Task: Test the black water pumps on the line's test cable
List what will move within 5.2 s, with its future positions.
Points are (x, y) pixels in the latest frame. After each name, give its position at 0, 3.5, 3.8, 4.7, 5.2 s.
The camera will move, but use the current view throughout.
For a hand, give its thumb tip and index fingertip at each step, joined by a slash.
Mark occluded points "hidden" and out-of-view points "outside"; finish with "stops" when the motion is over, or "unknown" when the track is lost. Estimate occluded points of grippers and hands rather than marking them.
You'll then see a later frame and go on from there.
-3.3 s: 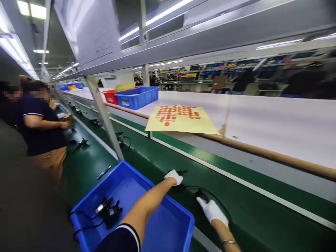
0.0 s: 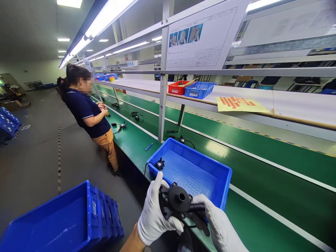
black water pump with cord: (177, 202) (218, 141) (216, 142) (195, 146) (195, 146)
black water pump with cord: (160, 165) (160, 165) (159, 167) (154, 178) (155, 177)
left hand: (182, 237)/(158, 173) (207, 146)/(206, 146) (151, 169)/(152, 170) (144, 169)/(156, 173) (148, 170)/(162, 175)
right hand: (201, 203)/(186, 213) (206, 151)/(204, 151) unknown

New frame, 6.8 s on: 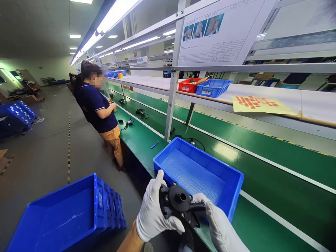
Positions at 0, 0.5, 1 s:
black water pump with cord: (177, 202) (180, 196) (148, 194)
left hand: (182, 237)/(159, 171) (141, 181)/(162, 175) (157, 180)/(169, 184)
right hand: (202, 199)/(189, 215) (189, 175)/(196, 198) (181, 194)/(189, 228)

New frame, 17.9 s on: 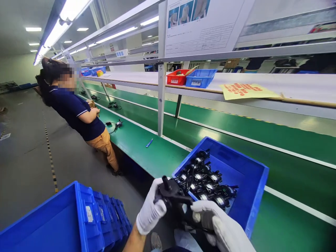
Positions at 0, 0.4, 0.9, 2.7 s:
black water pump with cord: (171, 195) (182, 209) (185, 206) (173, 217)
left hand: (164, 204)/(169, 181) (192, 240)/(161, 177) (195, 237)/(163, 174) (175, 195)/(181, 224)
right hand: (205, 210)/(191, 213) (203, 206)/(196, 219) (201, 205)/(198, 214) unknown

